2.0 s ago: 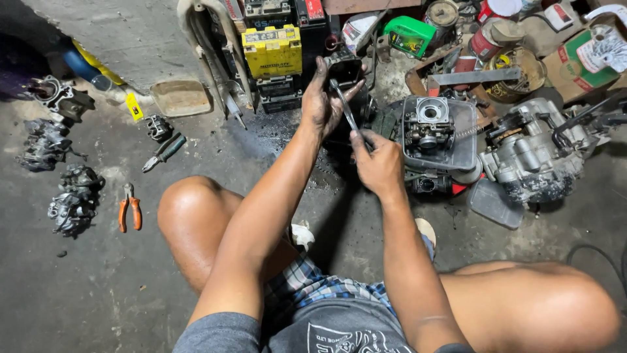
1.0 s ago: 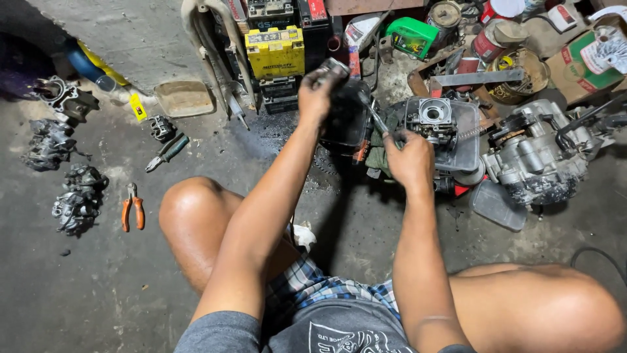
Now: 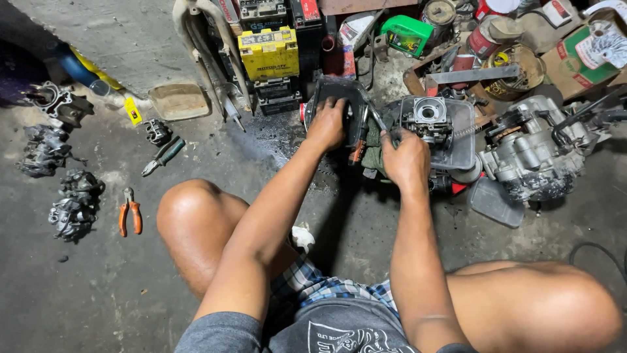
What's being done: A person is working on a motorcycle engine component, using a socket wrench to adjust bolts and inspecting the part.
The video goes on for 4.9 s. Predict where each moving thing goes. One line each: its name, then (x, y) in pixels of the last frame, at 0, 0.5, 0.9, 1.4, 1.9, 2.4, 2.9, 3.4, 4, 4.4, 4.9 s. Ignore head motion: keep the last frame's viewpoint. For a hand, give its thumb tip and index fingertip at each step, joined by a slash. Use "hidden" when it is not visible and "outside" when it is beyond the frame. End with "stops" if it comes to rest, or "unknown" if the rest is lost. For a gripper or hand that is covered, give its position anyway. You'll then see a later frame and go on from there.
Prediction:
small square metal carburetor float bowl: (346, 110) (345, 109) (334, 92) (337, 92) (345, 93) (345, 88) (348, 87) (343, 89) (338, 81) (328, 75) (345, 85)
gray toothbrush with white head: (379, 120) (378, 120) (385, 117) (359, 135) (363, 123) (373, 121) (364, 122) (366, 118) (363, 137) (375, 116) (371, 119)
left hand: (339, 132)/(342, 102) (334, 125)/(333, 98) (338, 94)/(330, 90) (322, 73)/(328, 77) (333, 74)/(334, 80) (349, 84)/(344, 81) (348, 82)/(342, 82) (334, 79)/(333, 81) (330, 69)/(332, 68) (308, 63)/(316, 65) (343, 75)/(336, 76)
right hand: (386, 136)/(390, 141) (386, 136)/(389, 141) (389, 132)/(390, 137) (371, 150)/(375, 152) (378, 141)/(384, 140) (380, 133)/(383, 137) (376, 136)/(380, 140) (377, 135)/(381, 136) (372, 147)/(379, 148) (391, 133)/(396, 133) (382, 131)/(384, 131)

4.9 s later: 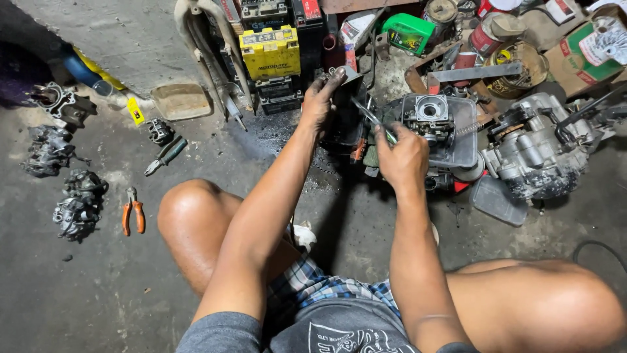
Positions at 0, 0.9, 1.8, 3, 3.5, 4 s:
small square metal carburetor float bowl: (346, 82) (346, 75) (333, 73) (339, 75) (334, 76) (333, 77)
gray toothbrush with white head: (371, 117) (365, 114) (356, 132) (356, 117) (353, 121) (373, 108)
left hand: (344, 73)/(336, 74) (337, 68)/(335, 74) (308, 63)/(326, 56) (332, 66)/(335, 59) (337, 71)/(334, 60) (332, 77)/(326, 69)
right hand: (383, 129)/(385, 129) (378, 132)/(377, 136) (368, 148)/(377, 145) (368, 136)/(375, 136) (363, 139)/(370, 138) (385, 128)/(380, 138)

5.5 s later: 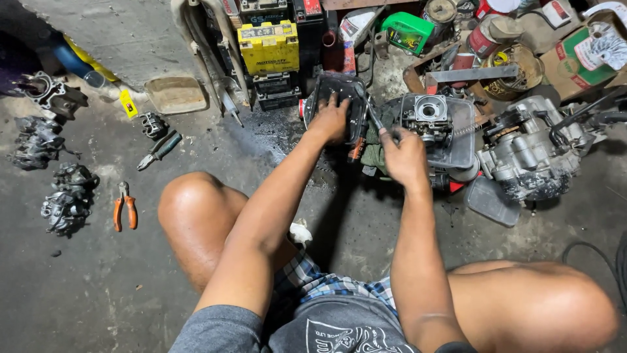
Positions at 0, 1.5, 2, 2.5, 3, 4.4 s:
gray toothbrush with white head: (375, 118) (389, 110) (360, 115) (375, 103) (384, 102) (377, 100)
left hand: (340, 122)/(347, 102) (341, 73)/(343, 67) (332, 71)/(333, 65) (337, 72)/(340, 65) (341, 74)/(341, 68) (343, 76)/(345, 71)
right hand: (385, 134)/(382, 144) (394, 123)/(385, 127) (378, 134)/(387, 126) (389, 126)/(393, 126) (395, 125)/(388, 130) (393, 125)/(384, 128)

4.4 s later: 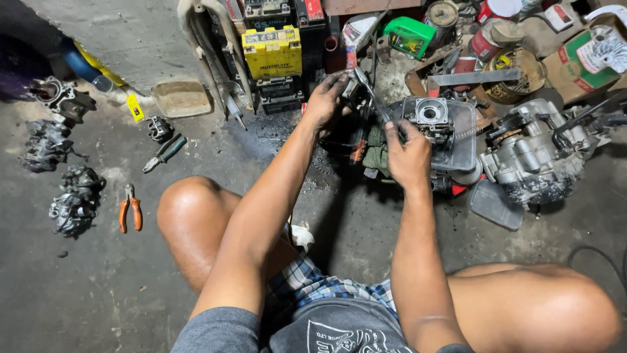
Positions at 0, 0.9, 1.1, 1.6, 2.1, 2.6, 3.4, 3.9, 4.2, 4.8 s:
small square metal carburetor float bowl: (353, 90) (350, 78) (353, 83) (344, 73) (336, 68) (341, 75) (338, 73) (338, 75) (333, 81) (331, 79)
gray toothbrush with white head: (377, 102) (373, 104) (376, 104) (378, 100) (370, 101) (372, 99) (363, 105) (366, 109) (379, 116) (380, 105)
left hand: (344, 78)/(346, 74) (355, 79)/(343, 68) (366, 96)/(343, 70) (349, 77)/(337, 77) (330, 65)/(333, 71) (335, 65)/(339, 72) (333, 63)/(335, 75) (335, 67)/(336, 76) (319, 65)/(333, 78) (318, 64)/(320, 69)

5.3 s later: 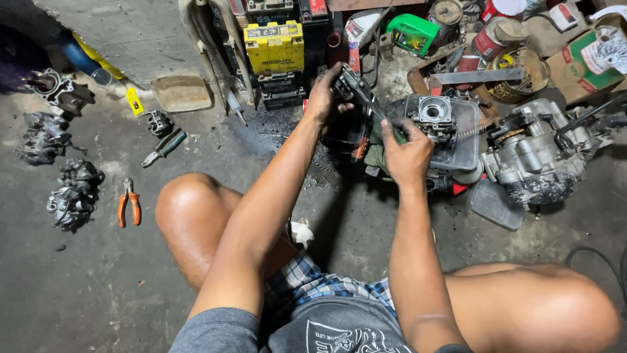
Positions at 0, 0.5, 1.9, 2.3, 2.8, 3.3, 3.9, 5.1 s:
left hand: (338, 64)/(338, 72) (346, 67)/(347, 71) (329, 60)/(334, 64) (333, 65)/(339, 63) (345, 71)/(353, 68) (344, 69)/(349, 69) (336, 68)/(345, 70) (342, 74)/(336, 61)

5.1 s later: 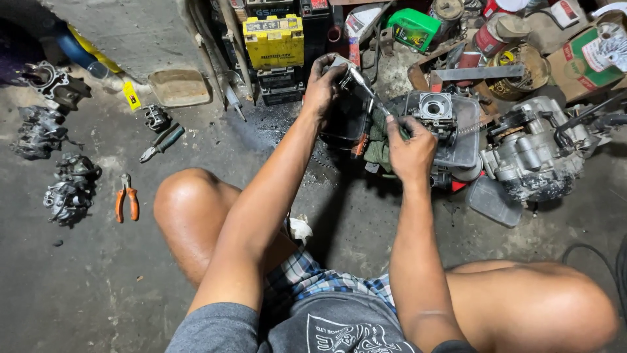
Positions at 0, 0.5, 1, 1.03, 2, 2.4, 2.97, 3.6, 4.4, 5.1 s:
gray toothbrush with white head: (375, 98) (366, 122) (386, 97) (386, 96) (380, 96) (379, 99) (375, 99) (368, 102) stops
left hand: (342, 69)/(336, 56) (335, 60)/(325, 65) (310, 52)/(328, 58) (309, 53)/(327, 58) (320, 65)/(329, 60) (324, 63)/(335, 59) (322, 60)/(333, 55) (311, 62)/(321, 54) (315, 63)/(328, 53) (313, 60)/(332, 55)
right hand: (391, 120)/(396, 122) (381, 138)/(398, 129) (401, 120)/(402, 119) (401, 120)/(402, 120) (396, 120)/(396, 121) (389, 120)/(390, 121) stops

